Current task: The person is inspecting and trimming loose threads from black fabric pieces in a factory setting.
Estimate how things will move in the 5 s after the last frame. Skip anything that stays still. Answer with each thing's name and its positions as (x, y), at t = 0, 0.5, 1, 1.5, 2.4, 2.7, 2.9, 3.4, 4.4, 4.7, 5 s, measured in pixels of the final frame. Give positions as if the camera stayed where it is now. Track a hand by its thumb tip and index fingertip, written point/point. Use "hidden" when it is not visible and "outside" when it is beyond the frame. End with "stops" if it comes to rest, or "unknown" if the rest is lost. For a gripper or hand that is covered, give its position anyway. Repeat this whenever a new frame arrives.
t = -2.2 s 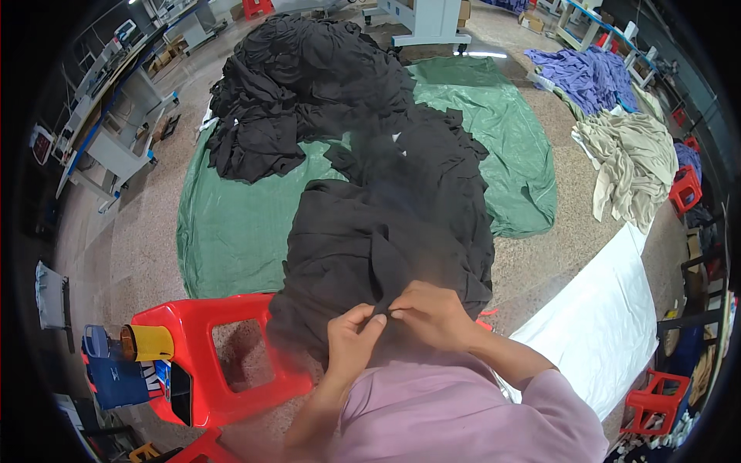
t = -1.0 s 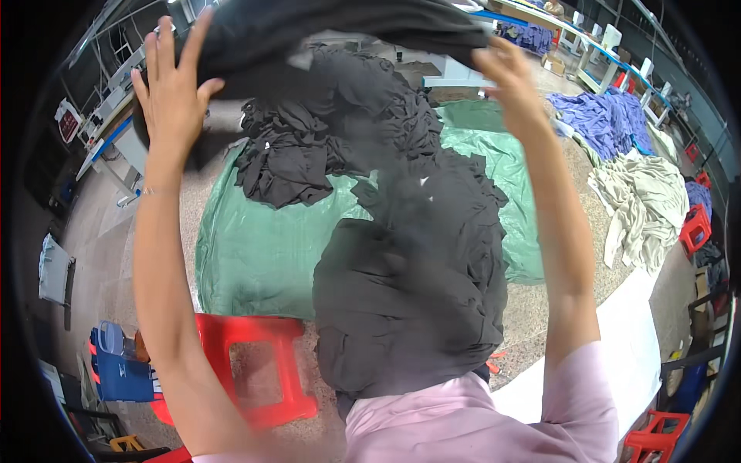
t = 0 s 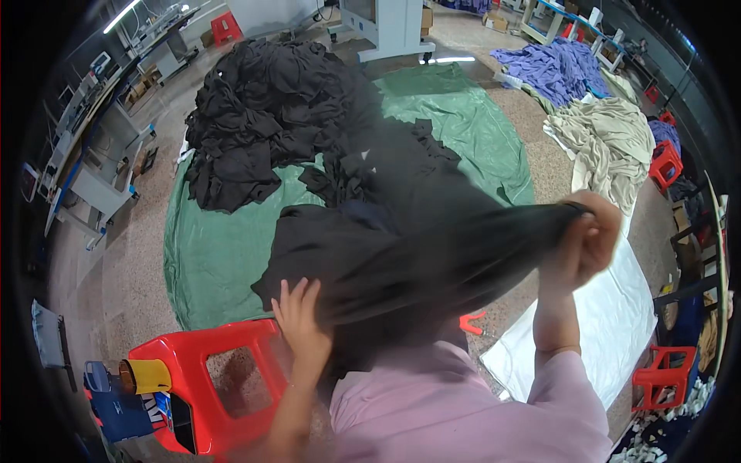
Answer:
black shirt: (411, 266) (305, 235) (308, 282) (344, 282) (323, 279) (316, 282) (315, 282) (313, 277) (319, 280) (314, 275) (312, 289)
left hand: (322, 311)/(311, 283) (119, 215)/(118, 215) (237, 379)/(225, 360) (344, 287)/(343, 287) (371, 242)/(371, 243) (375, 236)/(369, 237) (384, 244)/(378, 250) (387, 265)/(387, 272) (383, 271)/(384, 278) (395, 272)/(373, 289) (381, 249)/(374, 267)
right hand: (578, 210)/(573, 201) (478, 68)/(484, 74) (460, 283)/(455, 272) (382, 214)/(362, 205) (378, 277)/(377, 265) (394, 269)/(397, 262) (396, 272)/(394, 265) (391, 276)/(391, 267) (389, 278)/(391, 278) (375, 310)/(372, 303) (387, 300)/(381, 291)

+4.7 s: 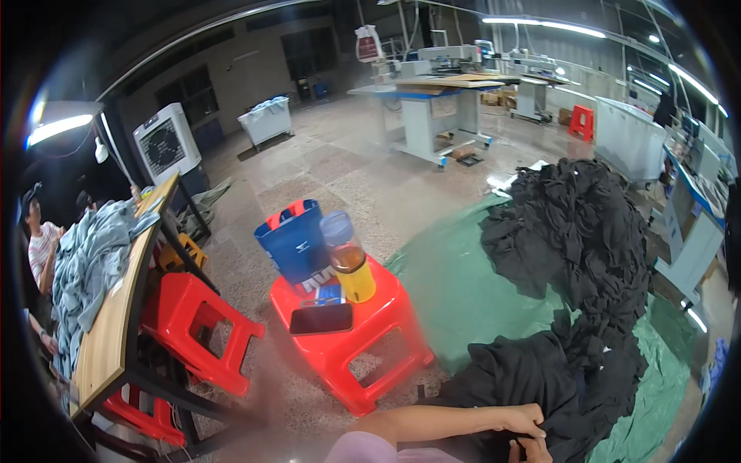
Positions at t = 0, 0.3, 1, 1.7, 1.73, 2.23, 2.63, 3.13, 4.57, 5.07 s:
black shirt: (515, 382) (504, 387) (508, 388) (515, 398) (518, 399) (520, 410) (521, 411) (526, 410) (517, 396) (516, 392)
left hand: (544, 435)/(522, 428) (561, 415)/(542, 419) (540, 431)/(524, 426) (524, 448)/(513, 443) (523, 444)/(511, 441) (510, 432)/(511, 434) (506, 435)/(497, 430) (523, 437)/(525, 437) (520, 446)/(516, 439) (524, 443)/(525, 442)
right hand: (518, 441)/(524, 436) (527, 444)/(533, 436) (539, 444)/(545, 438) (529, 447)/(534, 444) (529, 446)/(532, 444) (522, 436)/(519, 433) (491, 454)/(500, 452) (510, 454)/(518, 450) (524, 452)/(530, 447) (531, 443)/(525, 447)

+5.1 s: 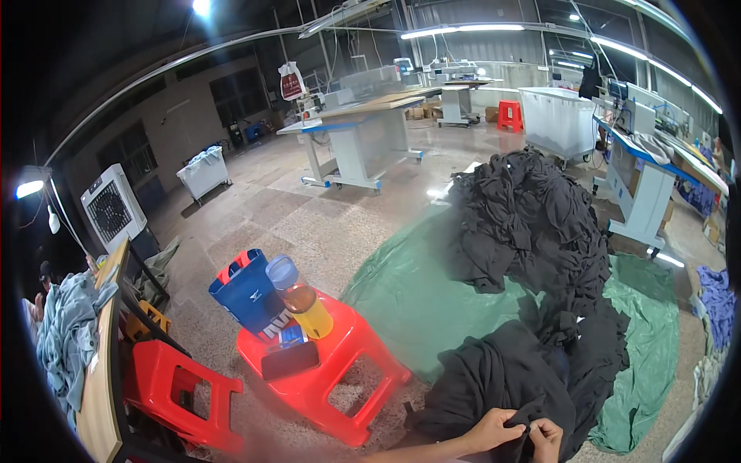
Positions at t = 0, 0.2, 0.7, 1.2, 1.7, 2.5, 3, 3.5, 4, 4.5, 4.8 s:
black shirt: (500, 384) (492, 384) outside (526, 130) (525, 221) hidden hidden hidden hidden hidden hidden
black shirt: hidden hidden (508, 401) (508, 401) (508, 401) (563, 394) (562, 297) (506, 351) (521, 389) (548, 394) (538, 392)
small white paper scrap: hidden hidden hidden hidden hidden hidden hidden hidden hidden (526, 404) (482, 321)
left hand: (523, 427)/(524, 427) (521, 422)/(522, 423) outside (464, 169)/(463, 124) (483, 419)/(484, 417) (444, 382)/(446, 385) (399, 206)/(396, 187) (504, 190)/(500, 188) (510, 394)/(509, 395) (539, 393)/(542, 382) (546, 386)/(544, 389)
right hand: (530, 426)/(526, 430) (529, 428)/(537, 409) (514, 346)/(524, 333) (634, 209)/(640, 204) (553, 436)/(562, 427) (672, 367)/(675, 361) (685, 265)/(688, 258) (593, 373)/(596, 372) (524, 435)/(534, 426) (623, 416)/(627, 399) (616, 351)/(613, 340)

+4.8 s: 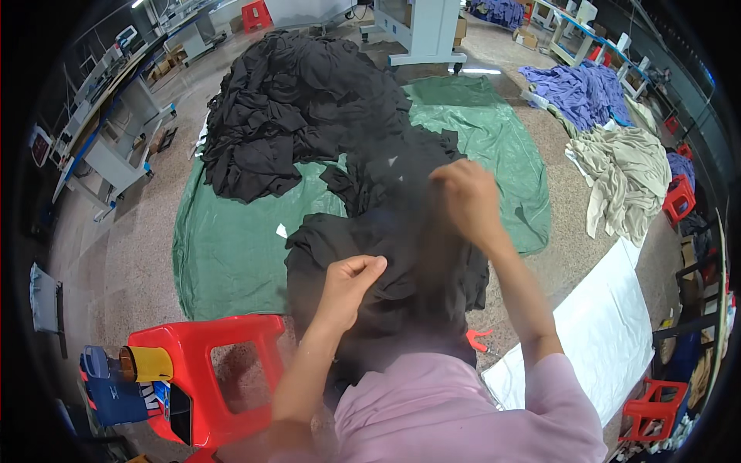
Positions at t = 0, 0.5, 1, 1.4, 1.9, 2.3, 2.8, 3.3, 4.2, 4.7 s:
black shirt: (388, 272) (372, 277) (359, 278) (360, 280) (362, 281) (363, 280) (372, 279) stops
left hand: (387, 267)/(389, 269) (371, 265)/(371, 265) (386, 290)/(388, 291) (393, 290)/(394, 294) (394, 296)/(396, 300) (400, 309)/(395, 298) (380, 316)/(379, 314) (382, 314)/(369, 331) (374, 302)/(378, 302) (384, 323)/(381, 317)
right hand: (451, 185)/(438, 176) (388, 301)/(391, 285) (400, 301)/(395, 292) (408, 299)/(402, 289) (410, 305)/(403, 296) (417, 304)/(408, 296) (389, 304)/(390, 300) (389, 349)/(390, 339) (398, 322)/(395, 310) (400, 324)/(395, 313)

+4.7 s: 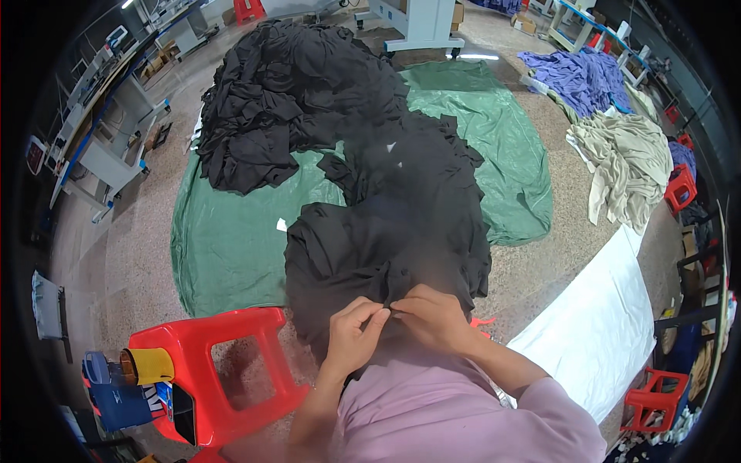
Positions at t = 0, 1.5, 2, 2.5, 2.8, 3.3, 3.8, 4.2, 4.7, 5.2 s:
left hand: (386, 315)/(383, 309) (368, 282)/(375, 281) (394, 297)/(397, 302) (400, 312)/(394, 313) (384, 308)/(390, 307) (404, 321)/(394, 324) (388, 313)/(396, 315) (388, 320)/(393, 316) (389, 323)/(389, 322) (396, 324)/(395, 324)

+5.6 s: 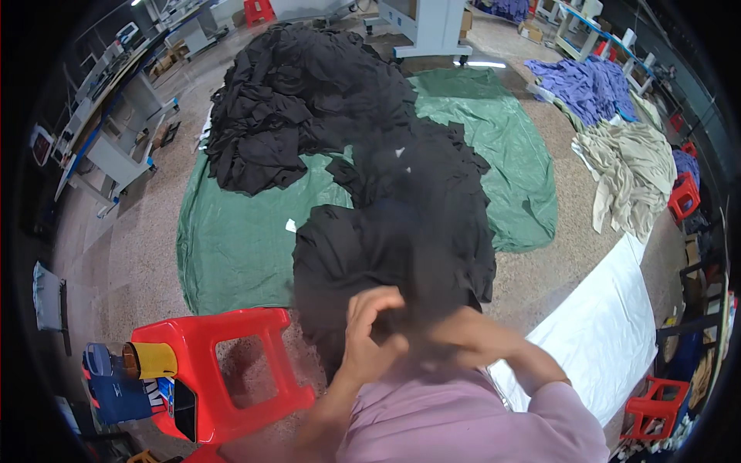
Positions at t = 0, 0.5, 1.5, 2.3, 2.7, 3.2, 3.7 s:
black shirt: (388, 278) (446, 253) hidden hidden hidden hidden hidden
black shirt: hidden (348, 226) (348, 226) (393, 291) stops
left hand: (418, 333)/(397, 298) (279, 285)/(301, 258) (377, 343)/(372, 324) (358, 352)/(350, 345) (387, 340)/(372, 338) (376, 321)/(378, 319) (379, 329)/(381, 332)
right hand: (438, 369)/(441, 348) (569, 105)/(564, 98) (470, 313)/(460, 293) (460, 327)/(459, 321) (429, 313)/(425, 305) (389, 344)/(398, 331) (394, 339)/(397, 331)

